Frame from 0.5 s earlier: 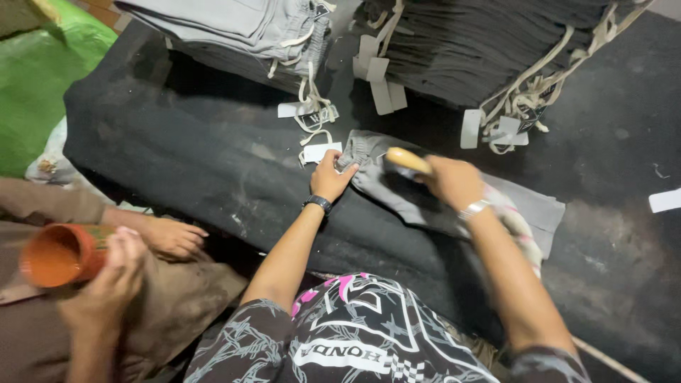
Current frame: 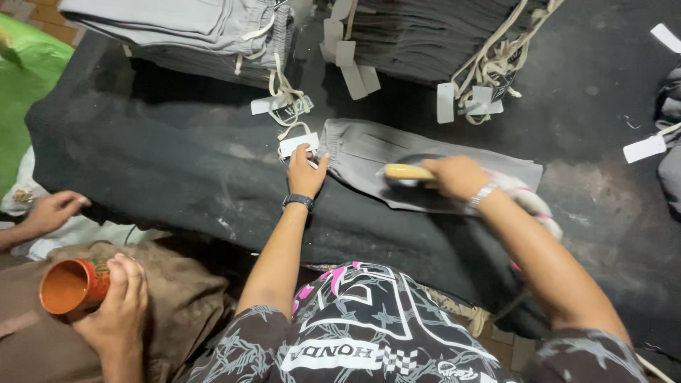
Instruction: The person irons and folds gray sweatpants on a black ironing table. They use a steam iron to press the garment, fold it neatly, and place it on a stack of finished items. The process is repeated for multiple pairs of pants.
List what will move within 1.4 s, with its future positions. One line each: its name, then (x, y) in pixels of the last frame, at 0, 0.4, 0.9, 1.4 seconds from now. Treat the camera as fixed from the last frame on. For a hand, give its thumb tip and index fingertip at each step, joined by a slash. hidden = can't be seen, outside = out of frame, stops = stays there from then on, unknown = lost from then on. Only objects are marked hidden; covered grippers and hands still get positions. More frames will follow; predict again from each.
black steam iron with wooden handle: (415, 181) (581, 205) (620, 211) (620, 211)
gray sweatpants: (420, 154) (437, 175) (425, 170) (437, 161)
left hand: (328, 156)/(309, 145) (348, 130)/(349, 116) (330, 136)/(329, 127) (322, 160)/(315, 138)
right hand: (430, 184)/(432, 173) (607, 209)/(616, 210) (533, 178)/(542, 168) (555, 216)/(565, 210)

